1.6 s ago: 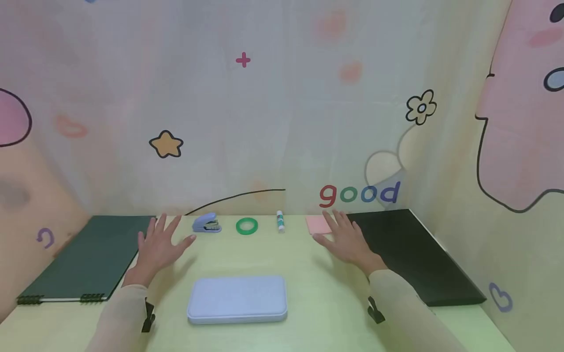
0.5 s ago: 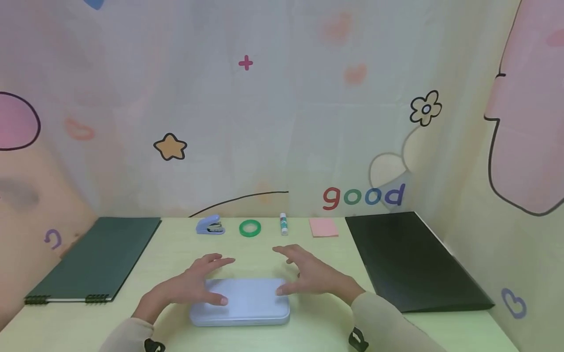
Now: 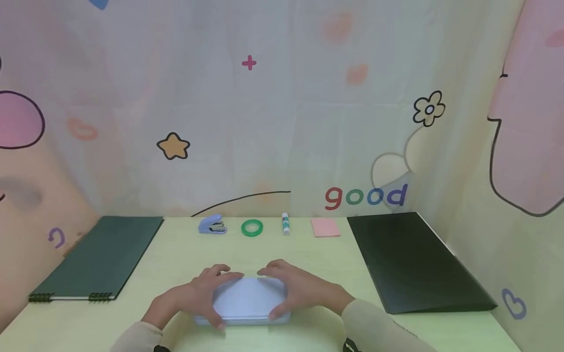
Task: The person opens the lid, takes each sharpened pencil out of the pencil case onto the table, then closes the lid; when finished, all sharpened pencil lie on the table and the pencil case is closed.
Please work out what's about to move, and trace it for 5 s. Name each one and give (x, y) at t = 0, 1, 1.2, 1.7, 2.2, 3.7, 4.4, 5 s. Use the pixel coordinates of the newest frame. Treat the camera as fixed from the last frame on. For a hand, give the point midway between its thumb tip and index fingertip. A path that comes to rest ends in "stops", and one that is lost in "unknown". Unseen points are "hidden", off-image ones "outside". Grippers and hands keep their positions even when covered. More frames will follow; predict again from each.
lavender pencil case with hinged lid: (244, 298) (245, 299) (245, 300) (245, 300) (246, 300) (245, 296) (245, 295) (246, 286)
left hand: (241, 291) (242, 292) (241, 292) (241, 292) (242, 292) (229, 278) (219, 277) (215, 273)
right hand: (267, 287) (265, 297) (265, 297) (265, 296) (265, 292) (269, 269) (270, 264) (278, 237)

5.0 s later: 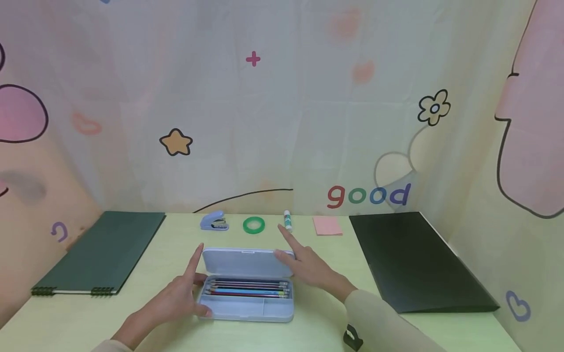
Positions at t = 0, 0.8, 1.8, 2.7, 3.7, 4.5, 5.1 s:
left hand: (217, 270) (232, 283) (232, 286) stops
right hand: (280, 235) (281, 224) (274, 224) (251, 280) (246, 277) stops

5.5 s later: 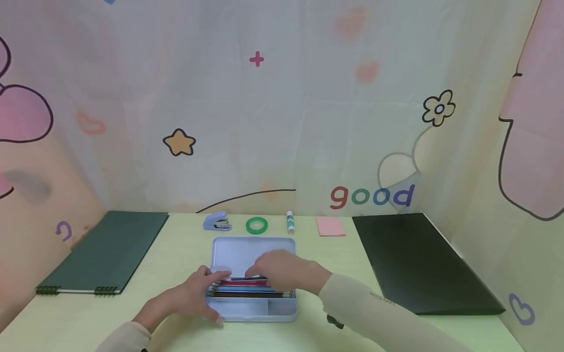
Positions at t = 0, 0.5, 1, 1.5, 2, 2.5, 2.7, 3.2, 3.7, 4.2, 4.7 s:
dark blue pencil: (256, 279) (299, 269) (336, 270) (336, 273) stops
right hand: (262, 275) (302, 266) (334, 267) (335, 269) (331, 269) (327, 264) (317, 258) (272, 269) (250, 281) (247, 282) (245, 283)

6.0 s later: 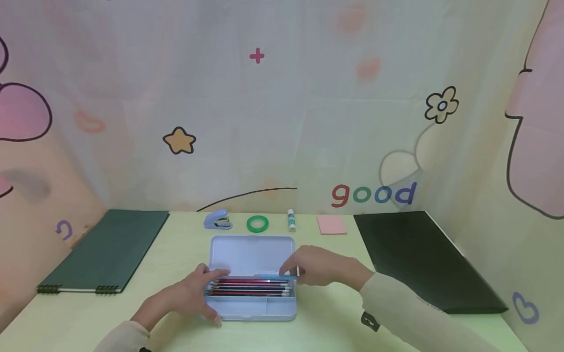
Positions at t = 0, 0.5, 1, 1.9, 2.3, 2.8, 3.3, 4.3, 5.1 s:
light blue pencil: (287, 278) (333, 276) (339, 281) stops
right hand: (292, 272) (330, 273) (338, 273) (339, 271) (339, 268) (309, 260) (262, 276) (255, 279) (250, 279)

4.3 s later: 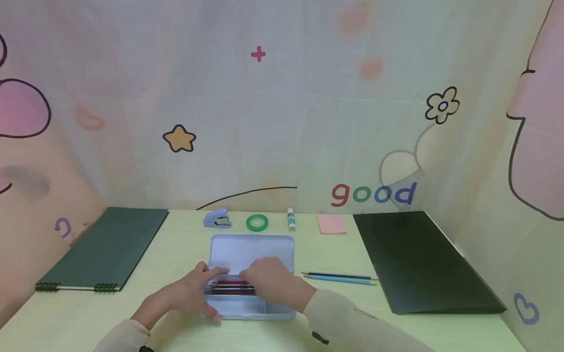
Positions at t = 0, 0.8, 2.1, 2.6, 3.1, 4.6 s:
dark striped pencil: hidden (240, 287) (247, 284) (281, 273) (325, 274) (341, 281)
right hand: (254, 278) (250, 278) (254, 278) (286, 269) (325, 270) (342, 272)

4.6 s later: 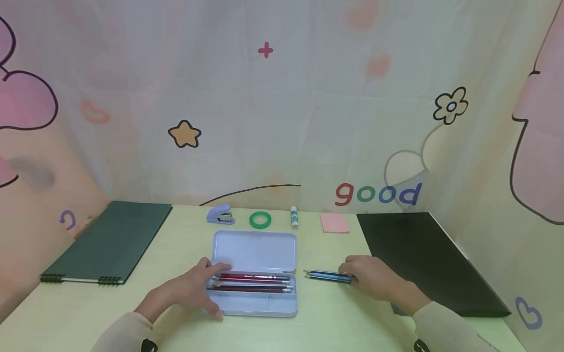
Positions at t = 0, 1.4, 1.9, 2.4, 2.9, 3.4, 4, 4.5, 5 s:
red pencil: (252, 277) (252, 277) (252, 277) (252, 277) (252, 277) (240, 284) (240, 284) (243, 284) (267, 275)
right hand: (345, 272) (260, 269) (260, 274) (256, 274) (252, 275) (251, 276) (249, 278) (250, 278) (264, 272)

